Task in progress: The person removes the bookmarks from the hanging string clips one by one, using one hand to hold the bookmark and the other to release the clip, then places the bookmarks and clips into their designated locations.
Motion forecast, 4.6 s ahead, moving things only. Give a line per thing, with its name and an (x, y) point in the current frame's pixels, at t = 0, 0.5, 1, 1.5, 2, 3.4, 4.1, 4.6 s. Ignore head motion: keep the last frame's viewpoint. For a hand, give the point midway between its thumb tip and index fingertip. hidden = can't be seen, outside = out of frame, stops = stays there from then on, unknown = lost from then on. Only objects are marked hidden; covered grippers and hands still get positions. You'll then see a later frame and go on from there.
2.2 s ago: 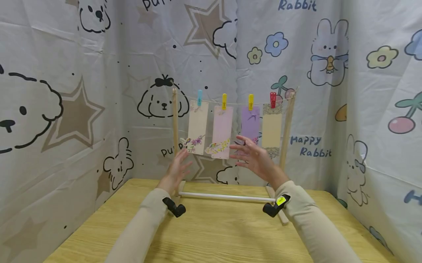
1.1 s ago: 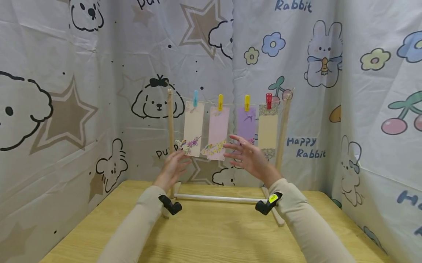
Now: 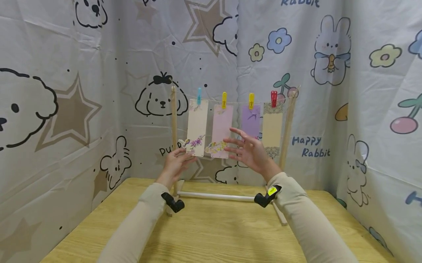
right hand: (234, 131) (233, 128) (230, 123) (227, 119) (226, 115) (216, 104) (214, 98) (210, 88)

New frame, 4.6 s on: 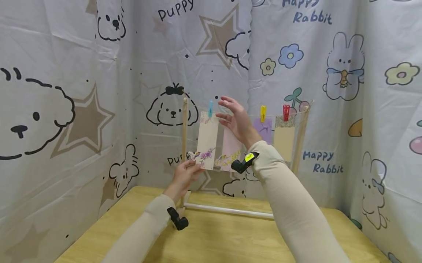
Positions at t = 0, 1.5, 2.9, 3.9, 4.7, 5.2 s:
light blue clothespin: (210, 109) (209, 114) (208, 112) (211, 107) (214, 99) (213, 97)
right hand: (222, 101) (207, 105) (208, 105) (214, 99) (219, 92) (218, 91)

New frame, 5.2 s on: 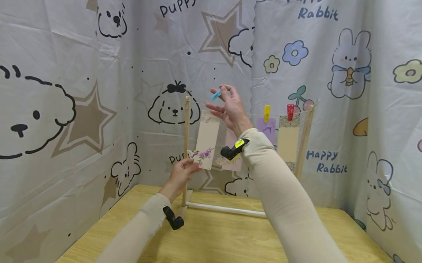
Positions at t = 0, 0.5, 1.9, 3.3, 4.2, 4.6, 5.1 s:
cream bookmark with purple flowers: (208, 140) (205, 141) (205, 145) (205, 144) (205, 147) (206, 148) (204, 151)
light blue clothespin: (216, 96) (215, 98) (220, 114) (225, 123) (228, 131) (231, 132) (230, 135)
left hand: (199, 162) (197, 163) (197, 167) (197, 166) (197, 170) (198, 171) (197, 174)
right hand: (221, 89) (218, 92) (222, 106) (226, 114) (230, 122) (230, 124) (230, 127)

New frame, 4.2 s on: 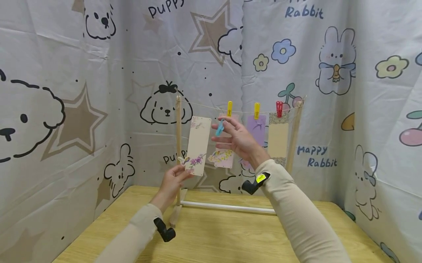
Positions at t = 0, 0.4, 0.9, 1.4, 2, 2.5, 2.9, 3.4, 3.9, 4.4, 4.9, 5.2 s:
cream bookmark with purple flowers: (198, 146) (199, 147) (197, 150) (196, 152) (197, 155) (197, 157) (196, 158) (195, 161) (196, 163) (195, 165) (193, 168) (191, 170)
light blue clothespin: (220, 129) (222, 130) (221, 133) (223, 137) (224, 140) (226, 147) (226, 149) (228, 151) (230, 153) (232, 155) (235, 158) (239, 160)
left hand: (190, 169) (191, 170) (190, 173) (189, 175) (189, 177) (189, 180) (189, 181) (188, 183) (188, 185) (187, 187) (186, 190) (185, 192)
right hand: (220, 121) (221, 122) (221, 125) (223, 128) (224, 132) (226, 138) (227, 140) (228, 142) (230, 144) (232, 146) (235, 150) (238, 151)

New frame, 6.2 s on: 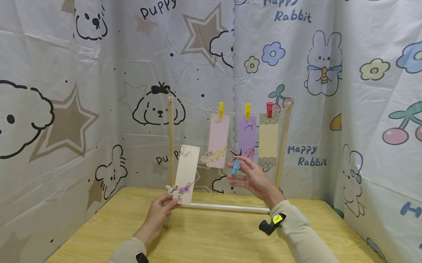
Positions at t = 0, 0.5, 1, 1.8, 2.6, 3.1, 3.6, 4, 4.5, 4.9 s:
cream bookmark with purple flowers: (187, 175) (187, 177) (186, 178) (186, 179) (185, 182) (186, 184) (184, 185) (184, 187) (185, 194) (185, 198)
light blue clothespin: (236, 167) (239, 172) (241, 178) (240, 187) (243, 190) (244, 195) (246, 196) (248, 198) (249, 201) (247, 204)
left hand: (179, 197) (179, 199) (177, 199) (177, 201) (176, 204) (176, 206) (174, 207) (173, 209) (174, 215) (174, 219)
right hand: (236, 159) (238, 163) (238, 169) (237, 178) (239, 182) (240, 185) (241, 187) (243, 188) (244, 192) (243, 193)

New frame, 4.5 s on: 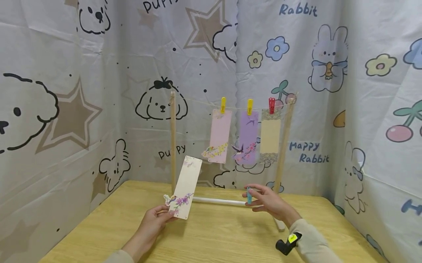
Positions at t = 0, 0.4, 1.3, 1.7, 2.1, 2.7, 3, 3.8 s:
cream bookmark with purple flowers: (187, 188) (187, 192) (188, 198) (188, 201) (186, 204) (187, 210) (186, 213) (183, 222)
light blue clothespin: (249, 196) (247, 198) (247, 202) (248, 202) (250, 206) (251, 212) (252, 213) (252, 218)
left hand: (175, 208) (175, 212) (174, 212) (172, 211) (170, 211) (174, 217) (174, 219) (173, 223)
right hand: (245, 187) (244, 188) (243, 190) (244, 192) (245, 193) (245, 199) (245, 201) (245, 205)

